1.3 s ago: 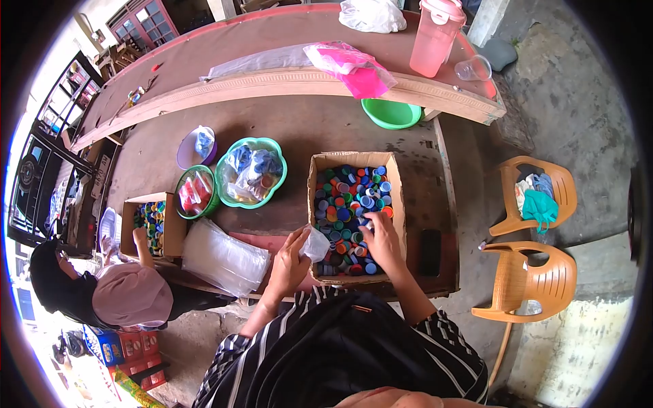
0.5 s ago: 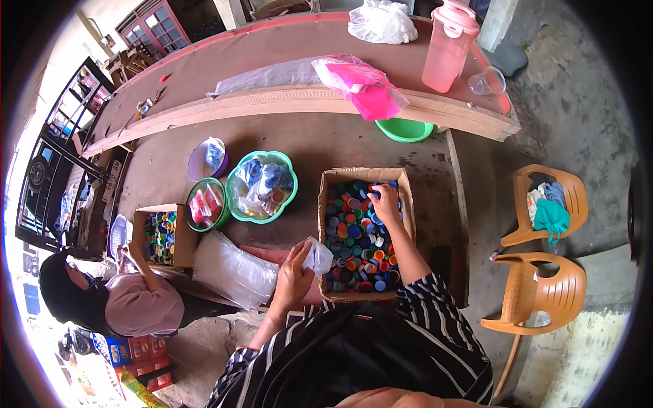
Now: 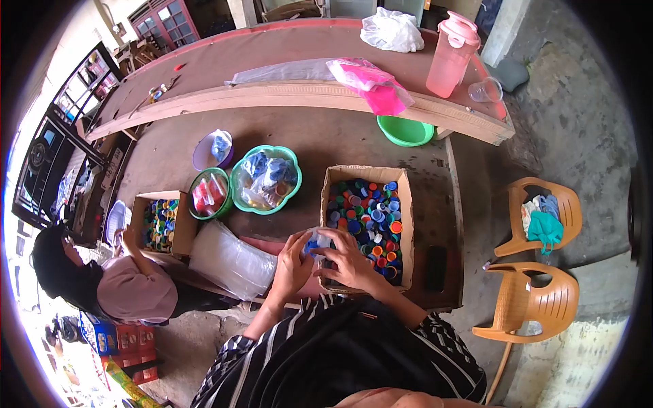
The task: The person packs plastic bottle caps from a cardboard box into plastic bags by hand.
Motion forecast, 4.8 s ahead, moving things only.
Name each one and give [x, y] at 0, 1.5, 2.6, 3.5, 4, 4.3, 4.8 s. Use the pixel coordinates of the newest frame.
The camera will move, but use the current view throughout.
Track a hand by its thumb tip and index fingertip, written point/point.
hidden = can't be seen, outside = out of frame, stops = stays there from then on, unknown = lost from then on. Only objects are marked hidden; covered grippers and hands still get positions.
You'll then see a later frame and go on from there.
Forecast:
clear plastic bag: [318, 248] [340, 293] [343, 283] [340, 282] [342, 281] [341, 279] [344, 274]
left hand: [306, 255]/[310, 232] [325, 297]/[325, 290] [326, 288]/[325, 295] [327, 303]/[330, 294] [329, 287]/[326, 280] [328, 282]/[323, 276] [339, 295]/[333, 282]
right hand: [321, 267]/[321, 257] [349, 303]/[350, 299] [346, 252]/[344, 238] [350, 302]/[345, 289] [356, 284]/[359, 275] [356, 282]/[362, 276] [350, 287]/[355, 284]

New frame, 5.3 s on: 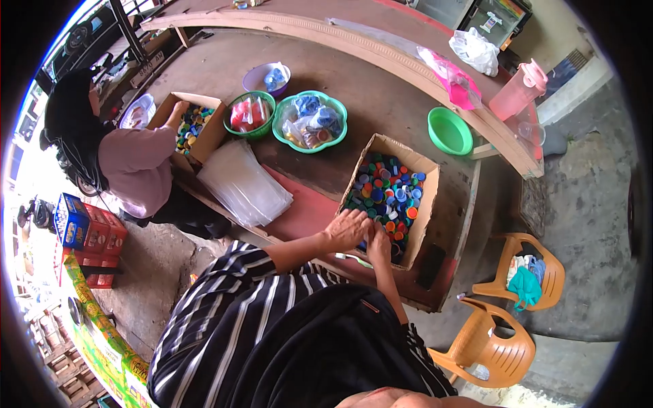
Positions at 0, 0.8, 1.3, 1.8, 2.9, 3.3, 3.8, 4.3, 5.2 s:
clear plastic bag: [364, 240] [362, 238] [369, 241] [342, 177] [306, 100] [307, 105] [302, 110] stops
clear plastic bag: hidden hidden hidden hidden hidden hidden [243, 176] [243, 181] [274, 167]
left hand: [362, 232]/[364, 225] [364, 246]/[360, 226] [358, 253]/[365, 228] [333, 191]/[334, 175] [306, 110]/[308, 94] [309, 118]/[311, 102] [265, 169]/[269, 160] [260, 193]/[263, 186] [280, 191]/[282, 175]
right hand: [368, 227]/[372, 227] [371, 221]/[373, 226] [378, 222]/[374, 227] [386, 198]/[380, 196] [339, 191]/[350, 194] [340, 194]/[349, 196] [343, 197]/[352, 196] [343, 197]/[354, 194] [287, 190]/[294, 187]

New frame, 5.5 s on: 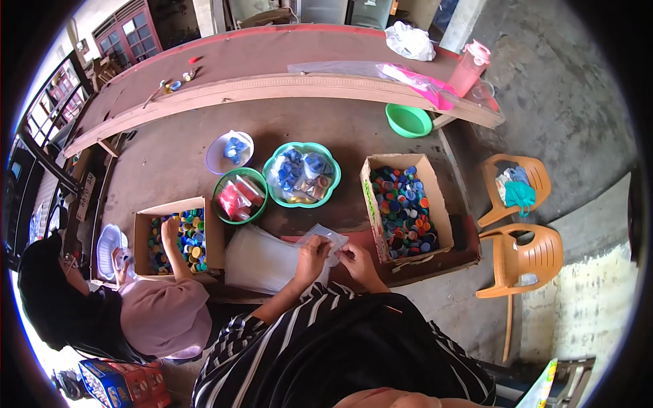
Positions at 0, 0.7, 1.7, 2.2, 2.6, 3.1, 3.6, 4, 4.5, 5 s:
clear plastic bag: [323, 244] [366, 235] [378, 230] [384, 226] [382, 216] [380, 204] [388, 203] [390, 211] [406, 215] [400, 208]
blue bottle cap: hidden hidden hidden hidden hidden hidden [411, 176] [402, 208] [402, 212] [402, 217]
left hand: [330, 247]/[326, 243] [355, 239]/[351, 238] [369, 228]/[372, 231] [376, 218]/[371, 218] [374, 215]/[377, 206] [376, 209]/[376, 189] [383, 213]/[383, 192] [395, 221]/[394, 197] [400, 228]/[407, 203] [394, 222]/[395, 195]
right hand: [339, 254]/[343, 249] [377, 254]/[383, 240] [393, 223]/[391, 224] [391, 215]/[388, 220] [400, 182]/[399, 177] [407, 172]/[409, 166] [411, 177]/[411, 170] [402, 215]/[404, 206] [406, 179]/[406, 174] [402, 176]/[404, 171]

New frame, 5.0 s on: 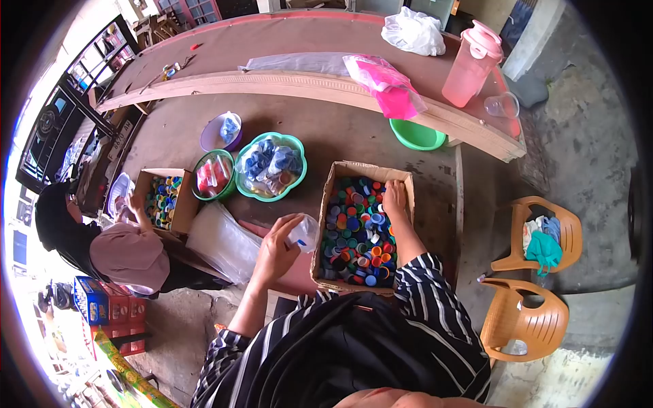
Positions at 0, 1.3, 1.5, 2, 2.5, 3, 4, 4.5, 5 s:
clear plastic bag: [303, 233] [307, 241] [308, 231] [316, 236] [312, 249] [306, 249] [279, 252] [284, 247] [290, 244]
blue bottle cap: hidden hidden hidden hidden hidden hidden hidden [370, 196] [339, 218]
left hand: [291, 245]/[300, 216] [296, 250]/[306, 225] [297, 242]/[308, 217] [308, 247]/[319, 222] [303, 261]/[312, 234] [297, 260]/[304, 233] [269, 264]/[273, 236] [277, 242]/[276, 221] [288, 229]/[289, 210]
right hand: [383, 192]/[387, 186] [365, 194]/[360, 188] [373, 196]/[374, 186] [370, 194]/[372, 188] [371, 199]/[372, 186] [372, 202]/[372, 191] [363, 199]/[359, 187] [366, 201]/[370, 191] [338, 225]/[341, 211]

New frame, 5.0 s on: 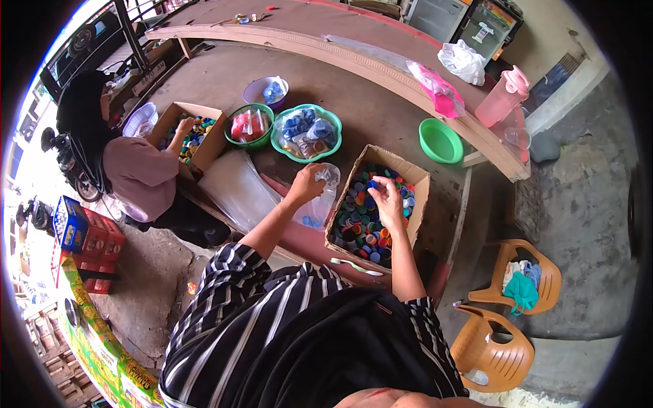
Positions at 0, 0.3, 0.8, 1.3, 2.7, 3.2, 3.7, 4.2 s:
clear plastic bag: [318, 197] [322, 196] [327, 189] [323, 182] [313, 166] [301, 180] [310, 179] [315, 177]
blue bottle cap: [371, 185] [384, 189] [360, 163] hidden hidden hidden hidden hidden
left hand: [322, 182]/[326, 167] [326, 179]/[335, 166] [331, 177]/[347, 166] [327, 166]/[339, 156] [306, 165]/[322, 160] [324, 202]/[328, 196] [323, 198]/[330, 195] [332, 197]/[339, 190]
right hand: [369, 190]/[374, 179] [380, 194]/[384, 183] [356, 169]/[361, 155] [368, 188]/[371, 180] [356, 230]/[360, 219] [324, 216]/[329, 201] [367, 199]/[368, 195] [393, 173]/[398, 178]

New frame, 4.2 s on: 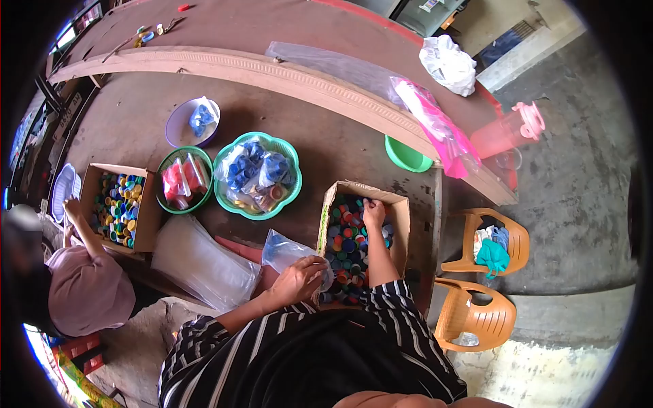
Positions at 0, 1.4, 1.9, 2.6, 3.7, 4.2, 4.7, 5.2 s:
clear plastic bag: [292, 257] [291, 270] [296, 256] [249, 237] [295, 262] [294, 266] [292, 257] [323, 244]
blue bottle cap: hidden [363, 272] [362, 241] hidden hidden hidden hidden hidden
left hand: [319, 279]/[325, 268] [319, 298]/[333, 283] [292, 265]/[306, 252] [225, 227]/[234, 214] [286, 250]/[302, 238] [284, 258]/[300, 246] [278, 251]/[295, 238] [312, 242]/[325, 226]
right hand: [364, 198]/[370, 200] [367, 275]/[363, 265] [364, 230]/[360, 228] [351, 213]/[354, 211] [362, 278]/[360, 270] [312, 267]/[317, 256] [367, 209]/[368, 205] [369, 211]/[372, 208]

